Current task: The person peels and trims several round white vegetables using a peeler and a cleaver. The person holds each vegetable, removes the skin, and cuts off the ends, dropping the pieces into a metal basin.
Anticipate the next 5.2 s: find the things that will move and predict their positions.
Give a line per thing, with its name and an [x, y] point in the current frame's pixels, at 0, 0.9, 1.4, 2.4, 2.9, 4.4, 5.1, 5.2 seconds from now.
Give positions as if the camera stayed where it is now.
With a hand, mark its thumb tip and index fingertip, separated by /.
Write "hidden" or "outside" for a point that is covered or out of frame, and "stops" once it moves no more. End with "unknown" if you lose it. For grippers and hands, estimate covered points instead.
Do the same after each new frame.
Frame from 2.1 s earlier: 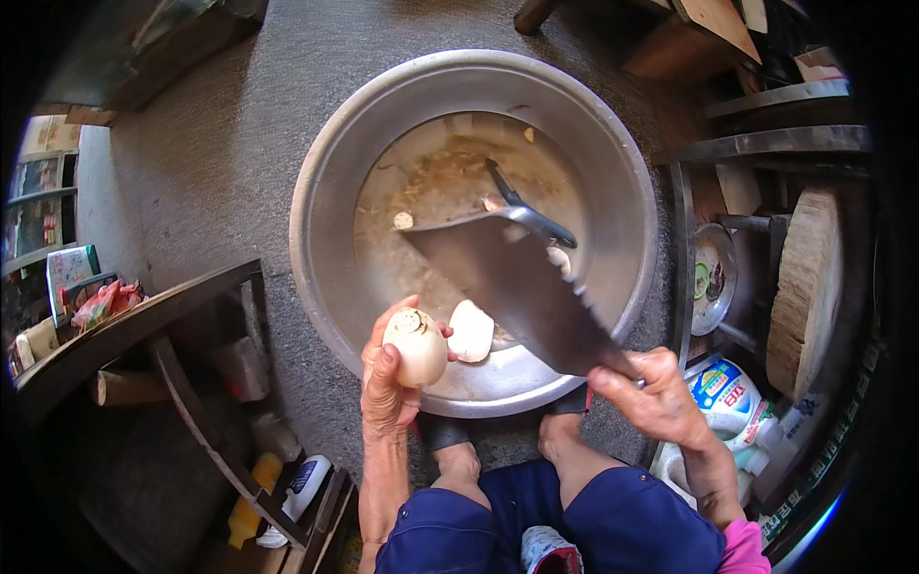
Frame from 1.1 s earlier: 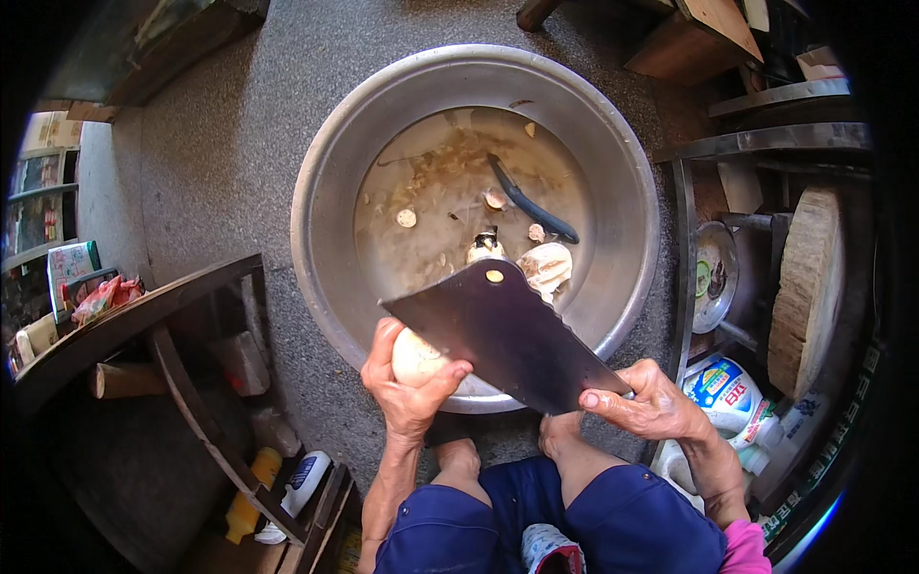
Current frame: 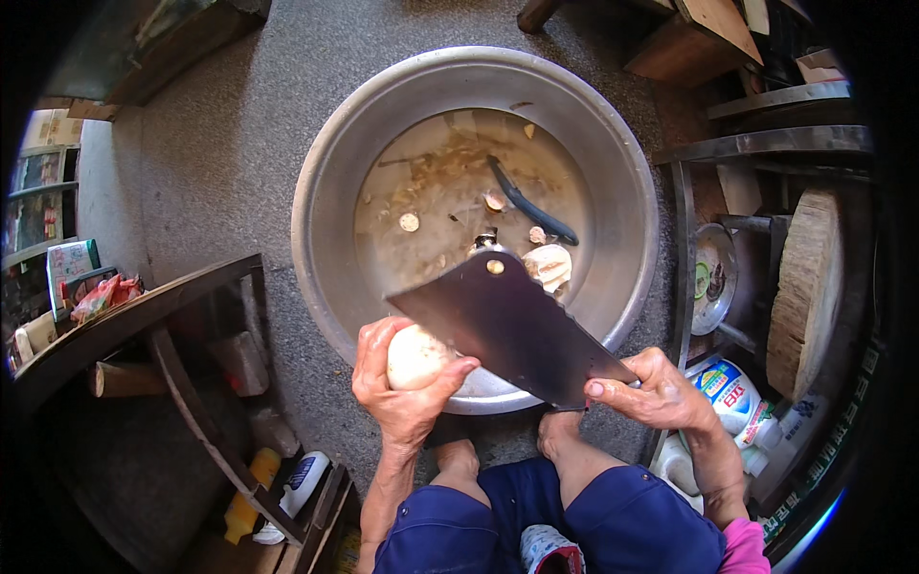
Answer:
steel cleaver: [505, 326] [498, 355] [491, 360] [498, 341] [495, 350] [474, 426] [505, 326] [482, 341]
round white peeled vegetable: [419, 357] [428, 384] [426, 385] [428, 365] [431, 365] [442, 362] [436, 382] [435, 381]
left hand: [472, 366]/[412, 323] [423, 355]/[443, 351] [415, 359]/[441, 332] [450, 367]/[450, 332] [485, 375]/[455, 340] [466, 373]/[461, 340] [478, 392]/[449, 354] [473, 396]/[443, 359]
right hand: [590, 389]/[585, 394] [591, 407]/[589, 399] [588, 414]/[582, 412] [584, 404]/[574, 406] [588, 409]/[578, 399] [590, 423]/[570, 385] [600, 373]/[586, 322] [594, 384]/[579, 330]

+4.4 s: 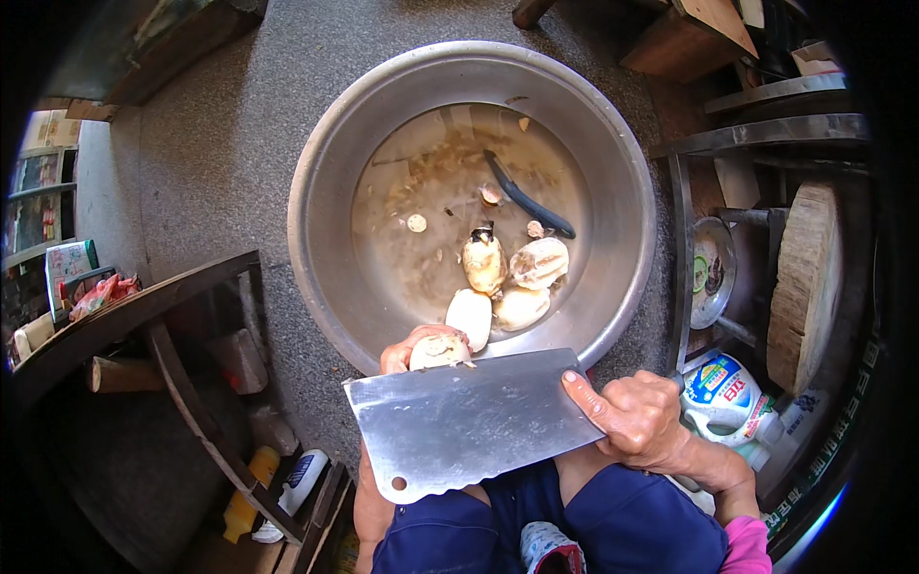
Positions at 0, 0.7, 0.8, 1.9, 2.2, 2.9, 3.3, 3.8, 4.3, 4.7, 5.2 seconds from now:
steel cleaver: [471, 419] [502, 318] [479, 334] [467, 312] [495, 286] [488, 296] [465, 320] [502, 268] [519, 249] [454, 292] [451, 289]
round white peeled vegetable: [439, 356] [432, 375] [432, 374] [424, 362] [427, 358] [425, 365] [427, 384] [438, 369] [430, 386] [420, 369] [420, 369]
left hand: [464, 367]/[458, 333] [475, 384]/[445, 347] [471, 389]/[440, 351] [461, 373]/[426, 310] [476, 393]/[441, 325] [496, 387]/[423, 327] [494, 403]/[436, 341] [481, 407]/[437, 334] [461, 444]/[437, 345] [444, 393]/[417, 333] [482, 399]/[416, 327]
right hand: [590, 416]/[569, 376] [599, 366]/[584, 313] [593, 377]/[577, 322] [574, 366]/[562, 323] [578, 385]/[578, 393] [568, 389]/[560, 387] [559, 399]/[557, 400] [575, 364]/[574, 384] [574, 349]/[574, 365] [542, 380]/[536, 391] [538, 391]/[527, 388]

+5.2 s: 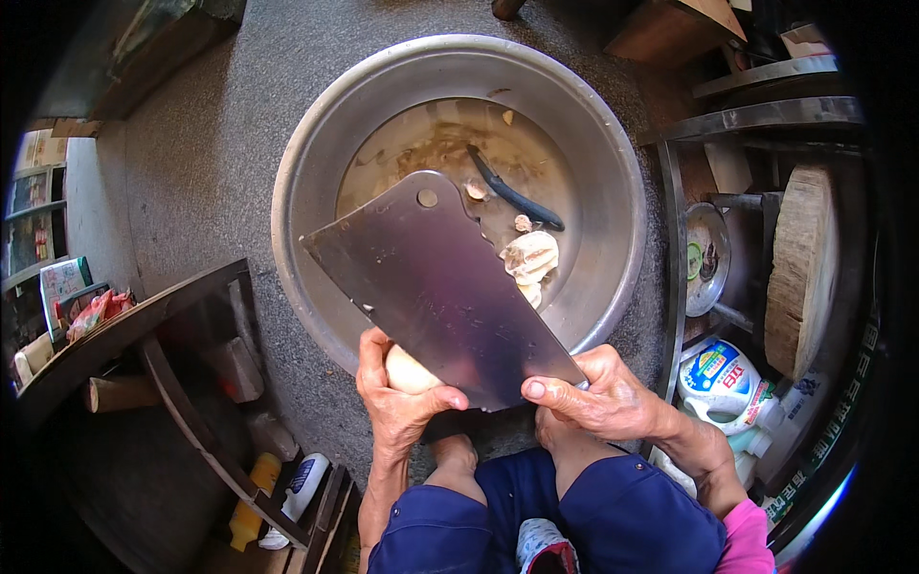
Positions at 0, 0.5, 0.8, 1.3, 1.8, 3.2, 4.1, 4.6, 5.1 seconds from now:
steel cleaver: [438, 290] [478, 263] [435, 298] [467, 278] [456, 304] [459, 290] [514, 236] [555, 225] [503, 229]
round white peeled vegetable: [411, 372] [411, 365] [420, 389] [418, 389] [423, 398] [421, 383] [391, 328] [427, 269] [447, 316]
left hand: [475, 400]/[406, 329] [349, 361]/[412, 327] [386, 368]/[416, 322] [352, 372]/[440, 357] [383, 378]/[436, 332] [454, 413]/[432, 335] [422, 312]/[384, 299] [446, 292]/[423, 250] [455, 323]/[434, 282]
right hand: [531, 390]/[520, 386] [544, 359]/[564, 395] [526, 394]/[514, 396] [546, 380]/[551, 404] [534, 394]/[555, 425] [536, 389]/[544, 417] [564, 345]/[573, 377] [581, 320]/[596, 351] [550, 337]/[561, 365]

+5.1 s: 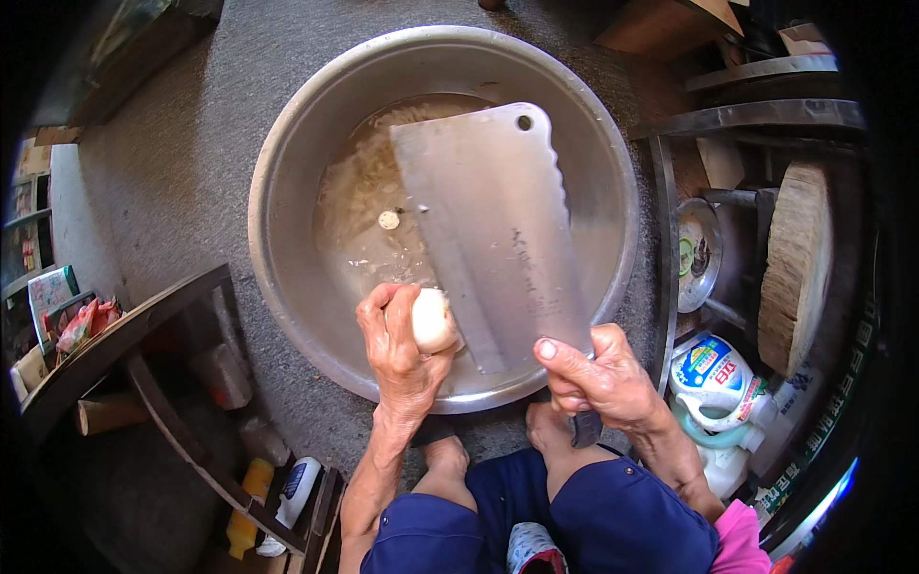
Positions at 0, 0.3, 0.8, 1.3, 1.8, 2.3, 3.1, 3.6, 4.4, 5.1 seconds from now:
steel cleaver: [488, 232] [499, 227] [504, 219] [482, 230] [482, 235] [515, 218] [545, 208] [505, 234] [426, 389] [422, 392]
round white peeled vegetable: [432, 321] [427, 347] [446, 357] [454, 377] [453, 385] [463, 388] [406, 311] [387, 311] [406, 317] [404, 318]
left hand: [441, 327]/[417, 287] [446, 342]/[408, 313] [460, 359]/[435, 327] [469, 369]/[446, 334] [474, 387]/[453, 342] [480, 400]/[457, 351] [431, 327]/[396, 297] [370, 318]/[392, 275] [390, 334]/[389, 308] [389, 342]/[383, 309]
right hand: [539, 346]/[550, 373] [537, 342]/[550, 372] [536, 350]/[536, 383] [530, 361]/[535, 391] [528, 375]/[529, 396] [535, 380]/[534, 369] [556, 342]/[550, 361] [552, 338]/[547, 333] [557, 405]/[528, 358] [552, 406]/[522, 357]

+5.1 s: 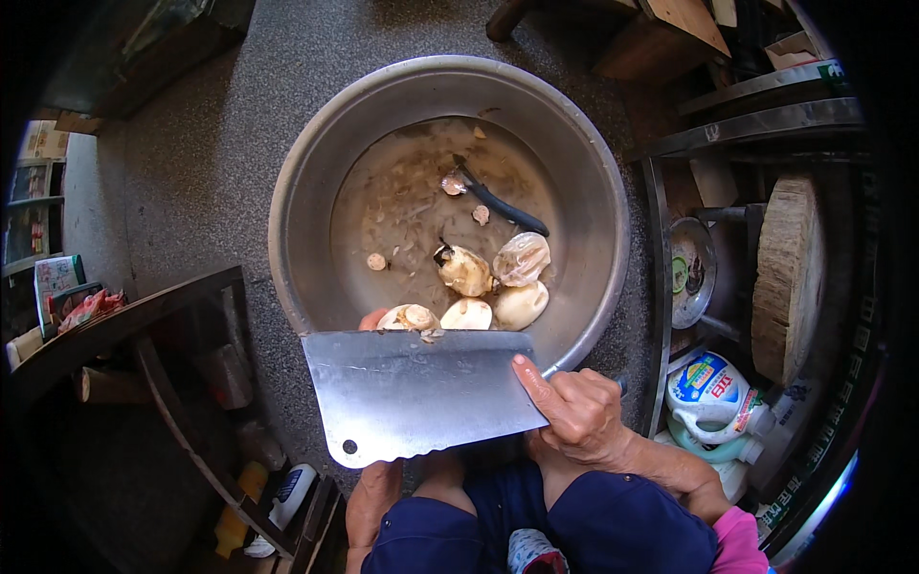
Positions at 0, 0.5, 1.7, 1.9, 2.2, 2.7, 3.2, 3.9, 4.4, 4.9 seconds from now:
steel cleaver: [424, 390] [408, 315] [406, 435] [457, 309] [497, 245] [448, 278] [410, 429] [402, 451] [408, 452] [412, 437]
round white peeled vegetable: [409, 321] [478, 384] [408, 352] [398, 413] [392, 359] [419, 377] [408, 363] [408, 373] [415, 371] [398, 366]
left hand: [394, 341]/[390, 313] [489, 375]/[441, 327] [432, 379]/[405, 329] [449, 435]/[394, 359] [431, 382]/[370, 323] [470, 411]/[424, 344] [429, 379]/[403, 325] [419, 369]/[396, 326] [433, 384]/[415, 336] [419, 373]/[388, 341]
right hand: [548, 409]/[519, 357] [532, 382]/[509, 322] [534, 423]/[511, 376] [561, 356]/[541, 314] [544, 339]/[538, 325] [537, 394]/[530, 389] [550, 448]/[511, 397] [554, 448]/[507, 399] [553, 453]/[512, 400] [554, 446]/[514, 394]

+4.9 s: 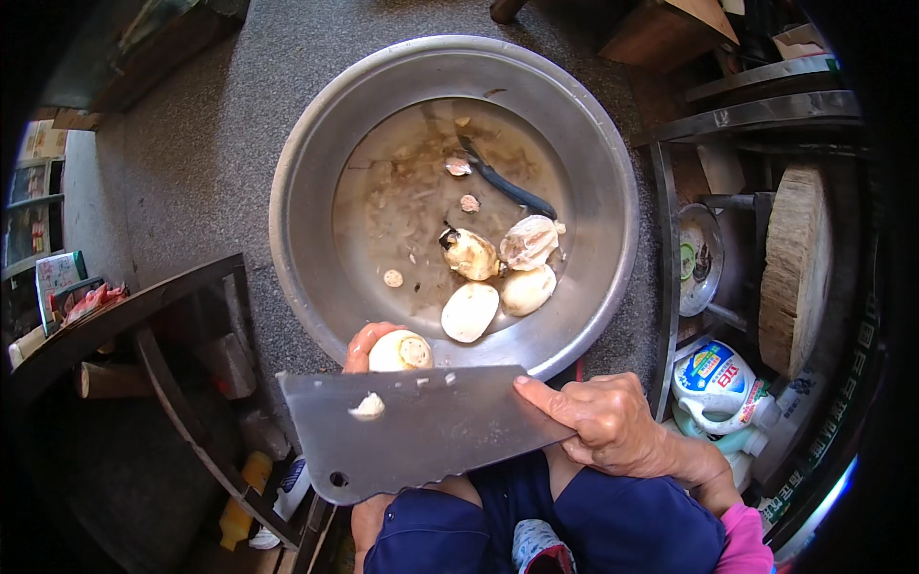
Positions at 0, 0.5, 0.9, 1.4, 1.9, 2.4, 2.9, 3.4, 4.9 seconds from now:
steel cleaver: [416, 428] [417, 425] [416, 419] [434, 368] [426, 421] [426, 411] [430, 419] [435, 407] [440, 417]
left hand: [422, 361]/[390, 329] [423, 368]/[388, 325] [425, 366]/[392, 327] [395, 368]/[388, 328] [414, 345]/[389, 307] [402, 351]/[382, 322] [420, 354]/[391, 318] [417, 359]/[375, 321] [407, 364]/[384, 327]
right hand: [561, 435]/[520, 382] [561, 433]/[519, 378] [557, 422]/[519, 371] [557, 398]/[531, 348] [574, 421]/[532, 368] [564, 416]/[525, 364] [567, 421]/[530, 369] [567, 412]/[536, 360] [570, 421]/[540, 367]

